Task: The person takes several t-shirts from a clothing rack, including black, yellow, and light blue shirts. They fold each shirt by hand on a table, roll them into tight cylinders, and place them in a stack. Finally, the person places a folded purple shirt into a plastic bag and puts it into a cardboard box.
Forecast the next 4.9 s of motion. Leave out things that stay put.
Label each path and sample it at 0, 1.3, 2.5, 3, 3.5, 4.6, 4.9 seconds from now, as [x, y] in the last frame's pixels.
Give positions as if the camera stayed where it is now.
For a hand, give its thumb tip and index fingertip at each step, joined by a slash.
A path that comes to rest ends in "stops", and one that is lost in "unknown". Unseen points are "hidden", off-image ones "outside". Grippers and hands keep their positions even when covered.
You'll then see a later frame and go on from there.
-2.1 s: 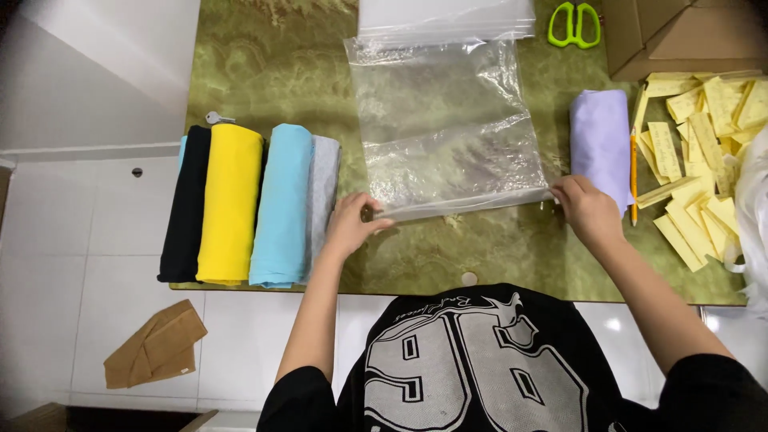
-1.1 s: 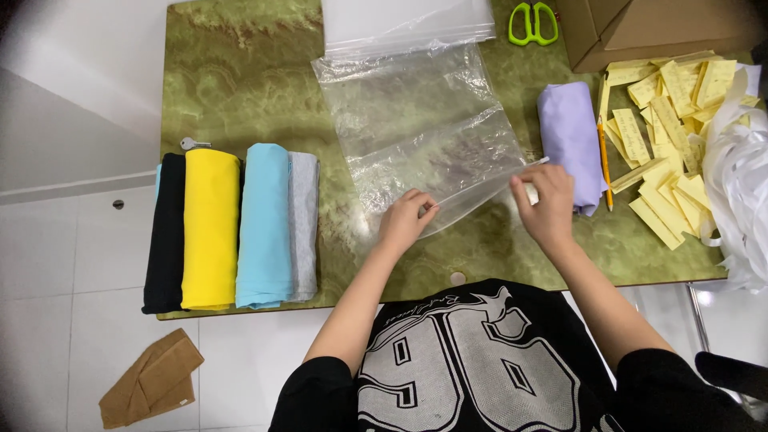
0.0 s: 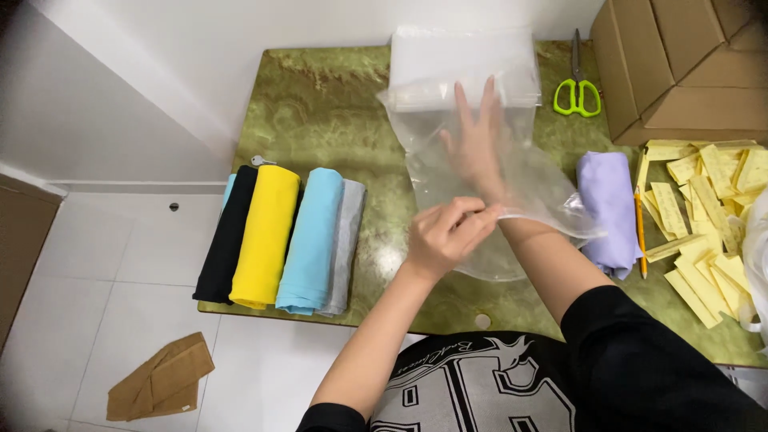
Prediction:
clear plastic zip bag: [480, 180] [455, 162] [459, 147] [468, 163] [482, 178] [464, 177] [489, 187]
rolled purple t-shirt: [608, 212] [590, 210] [525, 257] [478, 160] [467, 157] [447, 114] [490, 130]
left hand: [494, 209]/[495, 210] [461, 232]/[456, 221] [468, 194]/[472, 184] [495, 239]/[500, 229] [427, 216]/[394, 212] [404, 224]/[393, 214] [415, 228]/[408, 218]
right hand: [445, 136]/[456, 89] [577, 212]/[606, 203] [525, 258]/[536, 249] [476, 170]/[474, 173] [472, 205]/[470, 171] [491, 171]/[502, 138] [509, 200]/[540, 165]

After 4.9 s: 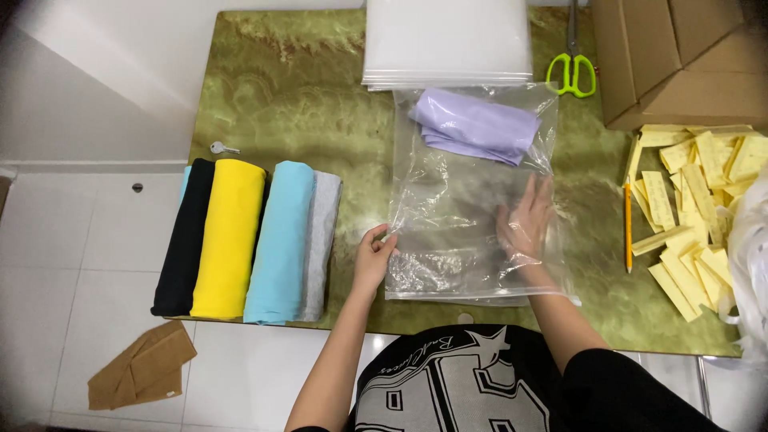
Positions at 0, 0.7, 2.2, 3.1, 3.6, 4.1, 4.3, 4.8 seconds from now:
left hand: [395, 237]/[388, 224] [400, 247]/[395, 235] [448, 171]/[442, 145] [422, 234]/[415, 206] [477, 255]/[478, 236] [522, 240]/[519, 224] [526, 232]/[526, 216] [541, 216]/[533, 222]
right hand: [496, 204]/[530, 169] [479, 178]/[492, 154] [474, 171]/[479, 148] [533, 246]/[549, 222] [563, 269]/[564, 252] [565, 227]/[547, 216] [541, 220]/[539, 215] [547, 214]/[539, 218]

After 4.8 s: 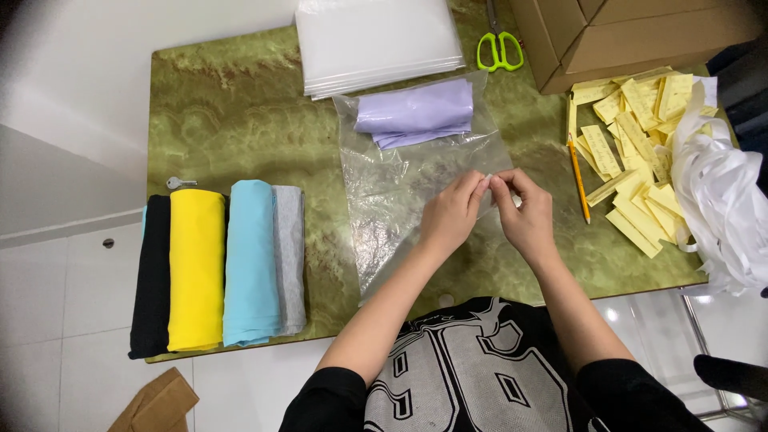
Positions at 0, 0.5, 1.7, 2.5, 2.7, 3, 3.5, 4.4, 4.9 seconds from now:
clear plastic zip bag: [420, 174] [431, 164] [432, 178] [428, 154] [427, 195] [427, 194] [431, 202] hidden hidden
rolled purple t-shirt: [414, 112] [414, 112] [419, 121] [426, 138] [425, 173] [425, 172] [428, 182] hidden hidden
left hand: [487, 182]/[483, 191] [420, 246]/[417, 251] [355, 199]/[356, 201] [340, 187]/[343, 191] [351, 233]/[352, 243] [357, 223]/[352, 226] [355, 241]/[350, 245] outside unknown
right hand: [494, 180]/[488, 185] [549, 165]/[542, 168] [515, 161]/[517, 166] [533, 173]/[530, 177] [512, 225]/[517, 224] [504, 199]/[512, 201] [514, 218]/[520, 220] unknown

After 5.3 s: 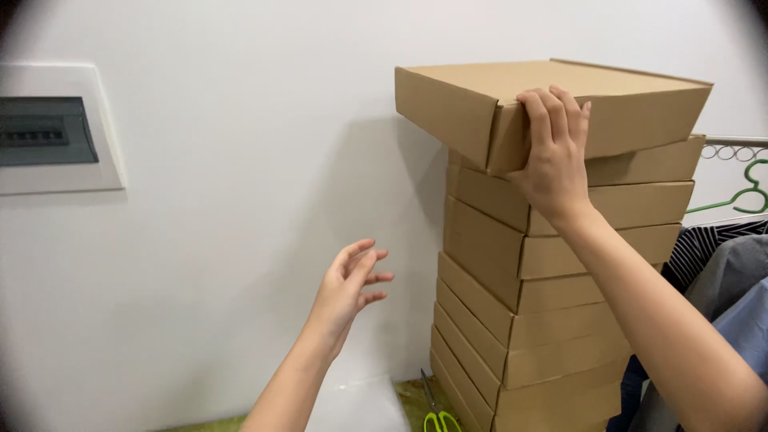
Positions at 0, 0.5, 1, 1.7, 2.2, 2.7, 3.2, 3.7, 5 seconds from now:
brown cardboard box with hinged lid: [546, 110] [392, 256] [376, 395] outside outside outside stops
left hand: [370, 252]/[374, 245] [295, 320]/[282, 301] outside outside outside outside outside outside outside
right hand: [507, 166]/[520, 99] [359, 344]/[332, 324] outside [369, 408]/[353, 406] [353, 338]/[338, 308] outside outside outside outside/[423, 431]

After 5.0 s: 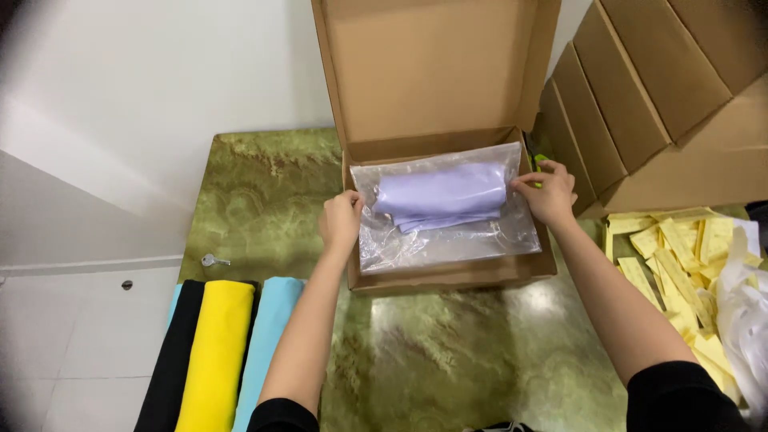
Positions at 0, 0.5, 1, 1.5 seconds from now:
brown cardboard box with hinged lid: [444, 174] [445, 180] [451, 185] [453, 221]
left hand: [360, 203]/[360, 199] [357, 245]/[336, 225] [350, 268]/[344, 262] [321, 282]/[321, 262]
right hand: [515, 184]/[519, 181] [519, 95]/[534, 80] [543, 159]/[545, 149] [564, 301]/[582, 272]

